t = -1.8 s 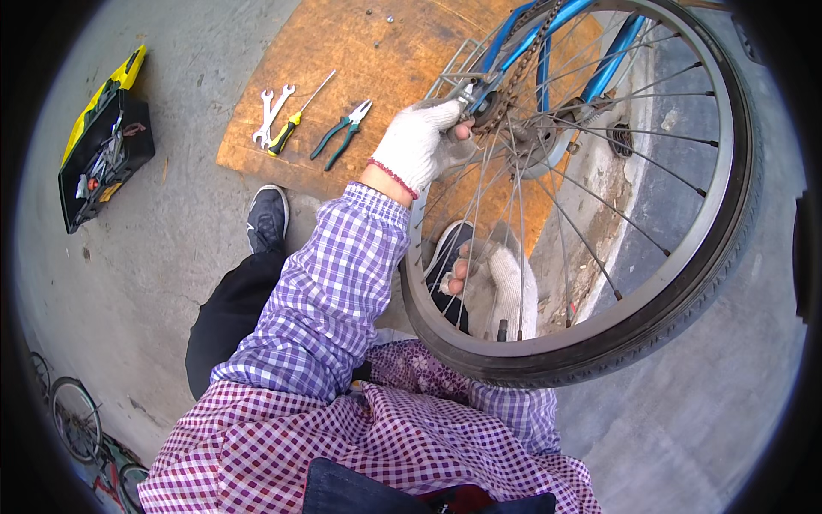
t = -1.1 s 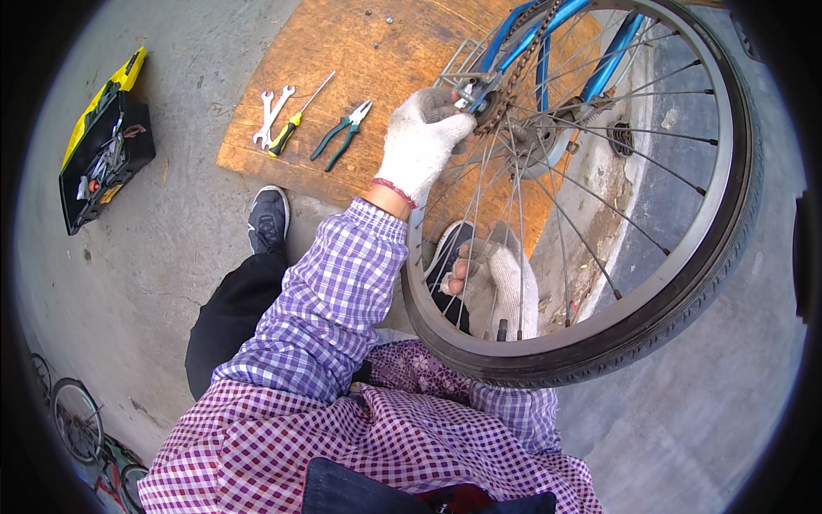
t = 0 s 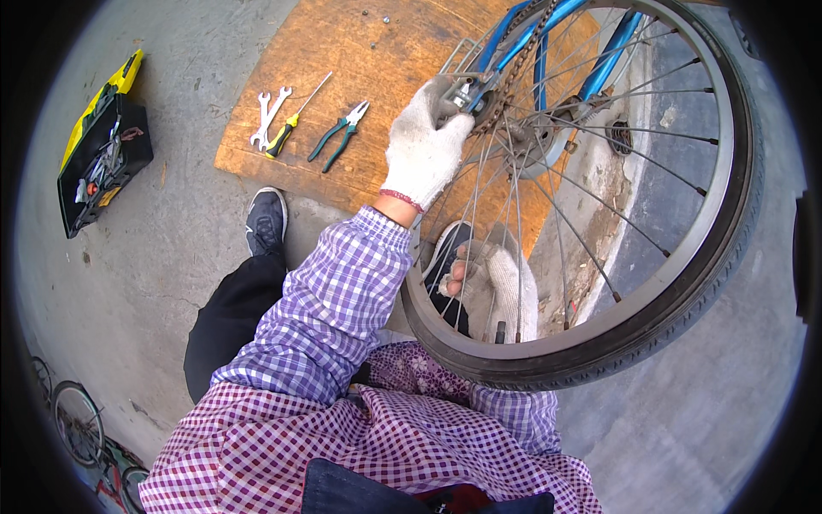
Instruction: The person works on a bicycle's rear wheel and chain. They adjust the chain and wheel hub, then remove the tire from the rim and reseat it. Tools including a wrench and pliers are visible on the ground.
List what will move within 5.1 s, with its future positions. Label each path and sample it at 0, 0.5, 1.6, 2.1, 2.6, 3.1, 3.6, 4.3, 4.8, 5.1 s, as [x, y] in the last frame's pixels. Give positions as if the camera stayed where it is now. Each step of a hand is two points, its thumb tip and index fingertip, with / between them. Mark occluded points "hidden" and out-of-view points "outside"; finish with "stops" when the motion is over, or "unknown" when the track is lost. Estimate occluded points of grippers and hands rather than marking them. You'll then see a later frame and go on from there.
bicycle rear wheel: [572, 180] [573, 180] [574, 183] [577, 191] [571, 128] [597, 129] [609, 128] [598, 151] stops
left hand: [465, 116]/[448, 84] [464, 122]/[459, 124] [463, 122]/[464, 132] [470, 133]/[471, 138] [453, 72]/[452, 80] [472, 66]/[467, 70] [480, 66]/[467, 60] [484, 86]/[470, 82] [489, 88]/[474, 83] [481, 90]/[473, 86]
right hand: [489, 251]/[477, 241] [496, 256]/[478, 240] [497, 248]/[484, 230] [464, 236]/[435, 232] [449, 151]/[417, 164] [466, 147]/[434, 160] [465, 152]/[432, 166] [461, 166]/[430, 179] [465, 159]/[433, 171] [461, 157]/[429, 169]

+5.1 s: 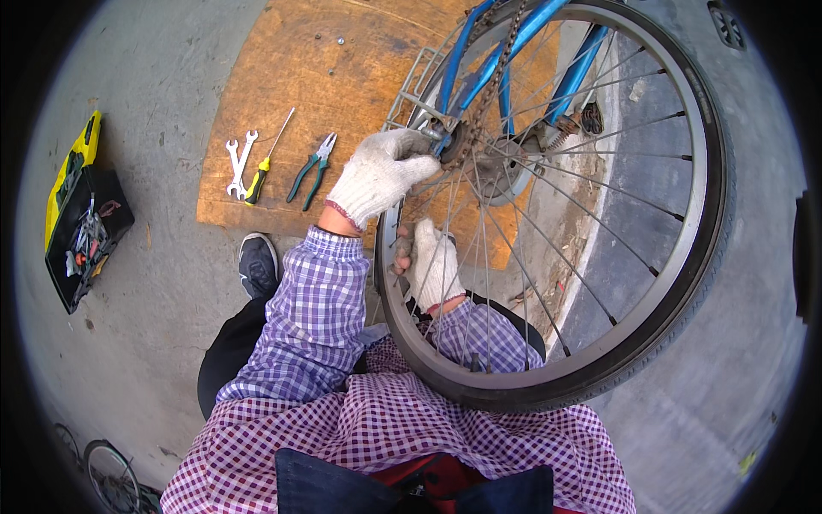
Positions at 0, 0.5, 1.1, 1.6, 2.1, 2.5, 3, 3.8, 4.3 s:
bicycle rear wheel: [546, 199] [556, 207] [569, 222] [552, 242] [527, 289] [493, 299] [546, 345] [648, 360] [682, 259]
left hand: [432, 166]/[425, 156] [442, 167]/[432, 157] [492, 230]/[468, 205] [471, 497]/[452, 481] [531, 512]/[517, 499] outside outside unknown
right hand: [425, 219]/[399, 232] [431, 225]/[406, 241] [495, 252]/[467, 261] [486, 319]/[458, 315] [511, 347]/[480, 353] [485, 356]/[463, 358] [511, 402]/[468, 399] [564, 451]/[514, 451] [607, 397]/[560, 411]

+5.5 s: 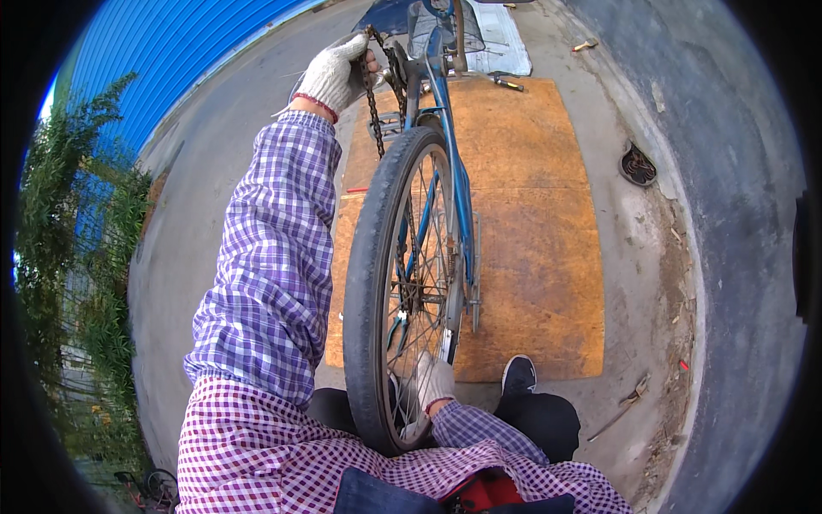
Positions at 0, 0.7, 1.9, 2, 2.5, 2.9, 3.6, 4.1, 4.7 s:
bicycle rear wheel: [406, 289] [408, 289] [398, 293] [398, 295] [396, 296] [399, 283] [350, 304] [347, 303] [381, 290]
rusty bicycle chain: [374, 109] [404, 108] [384, 119] [383, 122] [382, 126] [394, 101] [310, 127] [299, 132] [354, 100]
bicycle pedal and crank: [384, 127] [384, 127] [384, 127] [384, 127] [384, 127] [384, 127] [384, 127] [384, 127] [305, 148]
left hand: [359, 38]/[370, 41] [388, 57]/[389, 44] [379, 69]/[378, 52] [378, 72]/[376, 54] [380, 76]/[376, 59] [389, 47]/[379, 45] [305, 97]/[301, 65] [294, 111]/[291, 66] [339, 103]/[330, 71]
right hand: [419, 353]/[413, 367] [426, 351]/[425, 367] [417, 349]/[411, 371] [417, 351]/[410, 370] [414, 352]/[413, 369] [417, 341]/[412, 358] [366, 359]/[366, 375] [357, 374]/[361, 372] [389, 350]/[391, 371]

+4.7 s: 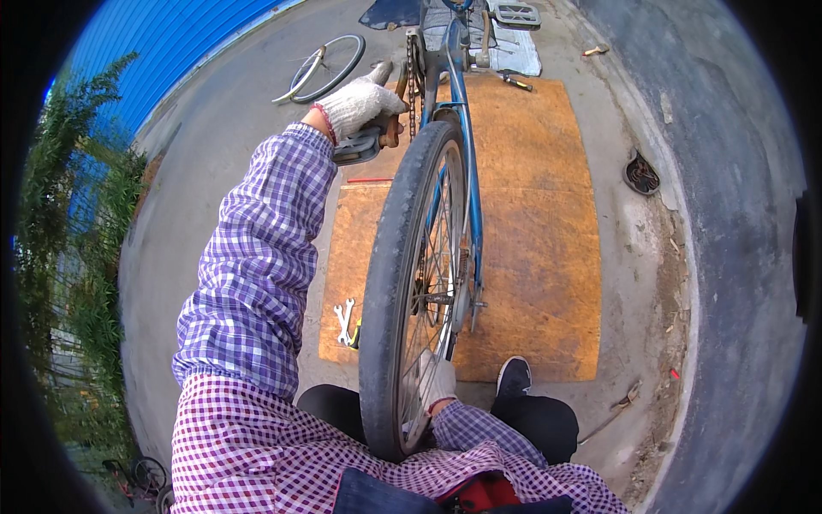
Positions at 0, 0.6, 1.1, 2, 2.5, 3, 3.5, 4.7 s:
bicycle rear wheel: [414, 290] [431, 288] [430, 296] [410, 292] [407, 290] [407, 290] [406, 294] [403, 299]
rusty bicycle chain: [412, 103] [437, 119] [435, 140] [428, 228] [427, 232] [430, 243] [425, 247] [417, 252]
bicycle pedal and crank: [358, 145] [388, 147] [360, 89] hidden hidden hidden hidden hidden
left hand: [401, 105]/[388, 71] [399, 158]/[426, 92] [389, 80]/[385, 45] [381, 94]/[387, 63] [403, 137]/[395, 129] [395, 214]/[397, 208] [392, 228]/[393, 222] [408, 209]/[404, 200]
right hand: [419, 350]/[417, 369] [437, 347]/[434, 365] [436, 351]/[429, 368] [443, 336]/[440, 352] [442, 340]/[440, 355] [445, 335]/[442, 351] [445, 338]/[442, 354] [432, 336]/[431, 353]

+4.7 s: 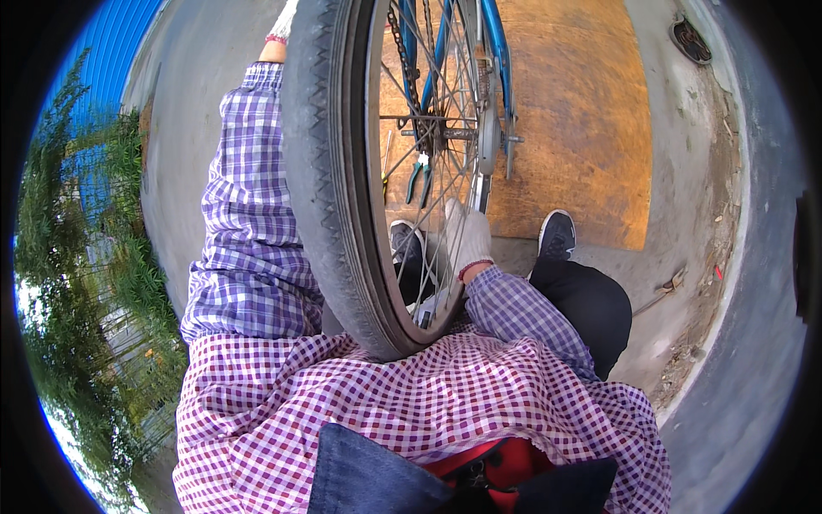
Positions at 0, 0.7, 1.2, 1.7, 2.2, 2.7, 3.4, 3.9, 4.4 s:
bicycle rear wheel: [392, 141] [505, 116] [586, 131] [596, 137] [599, 133] [594, 137] [601, 125] [596, 107] [592, 98]
rusty bicycle chain: [401, 54] [495, 20] [570, 7] stops
left hand: outside [435, 94]/[436, 98] [479, 103]/[485, 110] [498, 103]/[498, 106] [494, 96]/[497, 97] [483, 96]/[482, 96] [490, 87]/[489, 86] [546, 79]/[533, 77] [692, 194]/[651, 132]
right hand: [447, 197]/[448, 223] [482, 173]/[463, 191] [490, 161]/[468, 175] [498, 159]/[475, 172] [497, 152]/[472, 166] [486, 155]/[464, 170] [497, 149]/[469, 167] [524, 159]/[497, 174] [521, 168]/[508, 168]

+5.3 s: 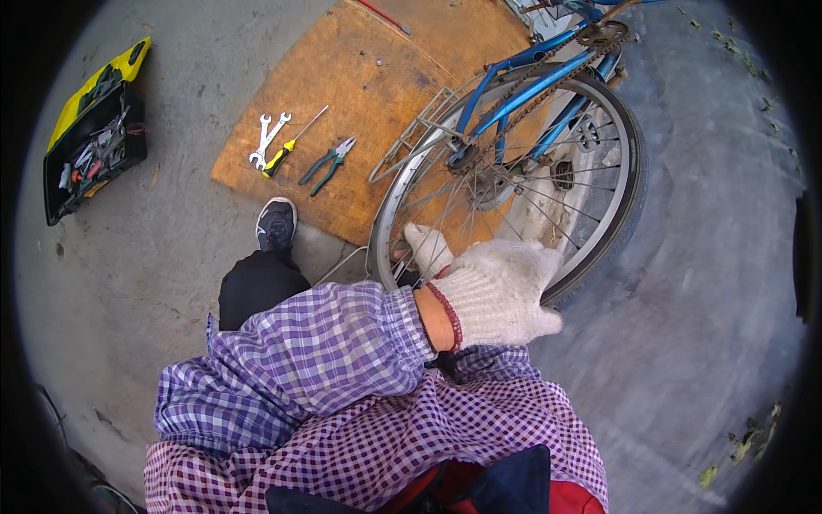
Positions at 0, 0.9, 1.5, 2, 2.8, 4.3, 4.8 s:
left hand: [549, 318]/[535, 276] [484, 154]/[460, 119] [490, 160]/[453, 130] [491, 187]/[447, 135] [492, 179]/[448, 143] [512, 140]/[483, 149] [558, 133]/[527, 150]
right hand: [411, 225]/[403, 237] [417, 242]/[408, 254] [451, 237]/[440, 251] [442, 239]/[434, 243] [435, 239]/[443, 246] [533, 229]/[515, 224] [526, 228]/[512, 218]

